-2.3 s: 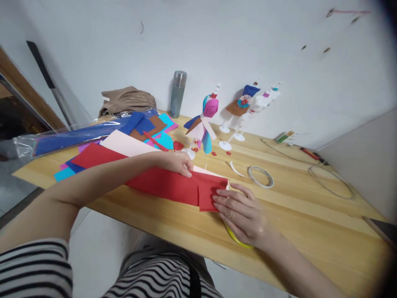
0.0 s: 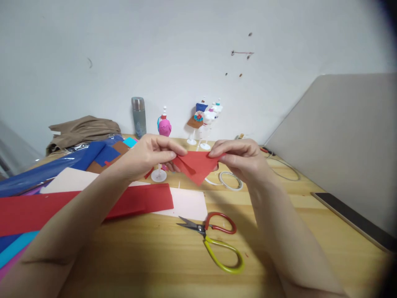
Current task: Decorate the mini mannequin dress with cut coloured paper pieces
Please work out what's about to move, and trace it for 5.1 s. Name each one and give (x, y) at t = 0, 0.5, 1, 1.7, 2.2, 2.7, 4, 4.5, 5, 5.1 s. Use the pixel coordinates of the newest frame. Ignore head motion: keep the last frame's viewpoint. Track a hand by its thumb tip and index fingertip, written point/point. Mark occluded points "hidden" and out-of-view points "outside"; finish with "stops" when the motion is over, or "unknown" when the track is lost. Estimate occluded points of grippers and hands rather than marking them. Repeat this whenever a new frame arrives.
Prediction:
small red paper piece: (197, 165) (196, 177) (196, 184) (196, 189) (196, 174) (199, 170) (203, 162) (204, 166) (201, 174) (201, 174)
left hand: (181, 158)/(185, 156) (198, 154)/(193, 176) (204, 171)/(196, 184) (209, 176)/(198, 188) (198, 163)/(194, 175) (196, 173)/(192, 176) (199, 165)/(199, 175) (201, 163)/(202, 173) (202, 165)/(199, 178) (201, 165)/(198, 178)
right hand: (216, 158)/(212, 157) (212, 163)/(209, 165) (207, 169)/(206, 173) (207, 172)/(206, 177) (205, 150)/(196, 163) (194, 154)/(205, 160) (202, 144)/(212, 155) (198, 155)/(204, 156) (195, 161)/(201, 163) (195, 162)/(201, 163)

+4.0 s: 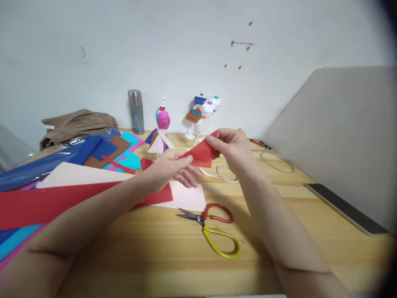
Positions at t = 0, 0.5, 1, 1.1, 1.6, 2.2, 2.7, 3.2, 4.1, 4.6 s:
small red paper piece: (202, 153) (203, 158) (200, 165) (200, 165) (202, 163) (230, 137) (193, 160) (200, 156) (195, 152) (183, 171)
left hand: (198, 157)/(198, 166) (200, 153)/(201, 165) (201, 156)/(198, 170) (200, 156)/(197, 169) (195, 162)/(195, 168) (203, 159)/(201, 169) (198, 150)/(196, 164) (191, 187)/(184, 198) (183, 161)/(175, 170) (168, 167)/(159, 170)
right hand: (201, 135)/(211, 146) (197, 146)/(203, 148) (195, 152)/(200, 154) (194, 153)/(200, 155) (194, 156)/(200, 156) (236, 132)/(236, 134) (219, 146)/(205, 145) (198, 141)/(205, 149) (196, 141)/(198, 149) (184, 165)/(185, 170)

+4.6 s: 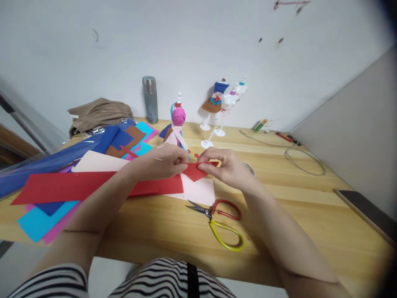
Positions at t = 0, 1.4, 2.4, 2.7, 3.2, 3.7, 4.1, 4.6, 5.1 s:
small red paper piece: (195, 171) (203, 141) (205, 155) (205, 155) (207, 155) (214, 159) (218, 165) (211, 168) (199, 159)
left hand: (181, 166)/(172, 169) (198, 161)/(200, 155) (209, 149)/(208, 166) (207, 145)/(209, 161) (205, 145)/(211, 164) (209, 162)/(197, 176) (213, 166)/(204, 169) (212, 166)/(210, 162) (201, 151)/(200, 157)
right hand: (197, 165)/(198, 170) (206, 153)/(209, 161) (204, 153)/(210, 158) (204, 152)/(209, 158) (207, 150)/(210, 158) (225, 145)/(218, 133) (218, 147)/(217, 147) (209, 150)/(210, 136) (213, 161)/(204, 153)

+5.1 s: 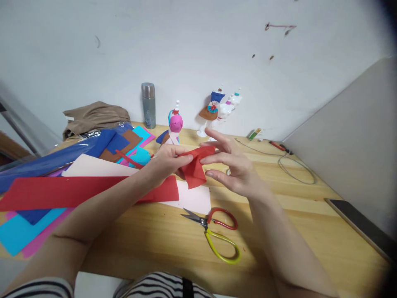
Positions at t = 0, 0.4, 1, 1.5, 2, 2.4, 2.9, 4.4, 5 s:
small red paper piece: (195, 166) (198, 164) (205, 151) (207, 152) (201, 154) (201, 153) (199, 155) (207, 187) (199, 174)
left hand: (198, 158)/(196, 164) (194, 157)/(198, 161) (200, 158)/(203, 168) (203, 161)/(207, 163) (205, 160)/(203, 149) (209, 168)/(205, 154) (205, 165)/(200, 163) (212, 169)/(213, 189) (205, 169)/(200, 173)
right hand: (209, 169)/(201, 161) (206, 168)/(194, 176) (211, 157)/(221, 161) (208, 158)/(221, 163) (204, 163)/(215, 168) (204, 160)/(218, 162) (203, 162)/(215, 163) (219, 177)/(212, 178) (200, 163)/(206, 170)

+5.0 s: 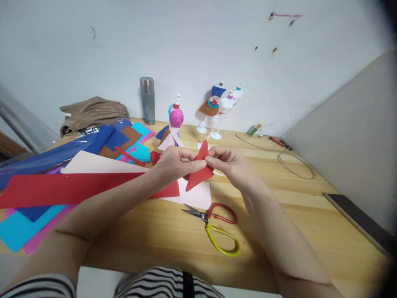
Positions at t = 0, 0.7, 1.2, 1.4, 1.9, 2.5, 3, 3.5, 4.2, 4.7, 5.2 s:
small red paper piece: (200, 170) (208, 154) (194, 167) (189, 163) (179, 152) (195, 153) (203, 171) (204, 171) (205, 158) (201, 151) (201, 149)
left hand: (206, 164)/(201, 168) (197, 162)/(191, 165) (154, 123)/(154, 129) (152, 123)/(153, 127) (155, 130)/(154, 132) (158, 125)/(156, 135) (200, 174)/(180, 176) (208, 172)/(205, 170) (208, 158)/(196, 169) (204, 150)/(197, 161) (199, 147)/(191, 154)
right hand: (201, 158)/(208, 166) (209, 148)/(215, 155) (194, 162)/(203, 167) (188, 158)/(195, 162) (180, 147)/(189, 151) (194, 147)/(203, 153) (207, 168)/(211, 173) (208, 167)/(214, 169) (209, 170)/(206, 166) (200, 168)/(216, 166) (226, 159)/(230, 164)

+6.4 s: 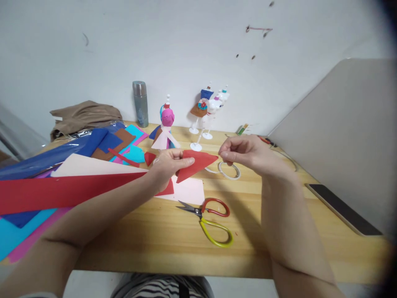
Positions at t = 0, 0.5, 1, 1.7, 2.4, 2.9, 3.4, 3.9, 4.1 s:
scissors with red and yellow handles: (206, 215) (206, 218) (217, 196) (211, 203) (209, 207) stops
small red paper piece: (196, 162) (182, 182) (169, 186) (168, 193) stops
left hand: (198, 160)/(194, 162) (185, 181)/(184, 182) (171, 185)/(170, 185) (168, 193)/(159, 197) (169, 194)/(161, 198) (170, 196)/(156, 199) (169, 195)/(161, 198) (171, 196)/(157, 200) (171, 196)/(157, 200)
right hand: (215, 158)/(222, 161) (220, 223)/(199, 212) (226, 207)/(212, 187) (212, 217)/(198, 202) (208, 223)/(197, 210) (208, 224)/(199, 212) (208, 224)/(200, 211) stops

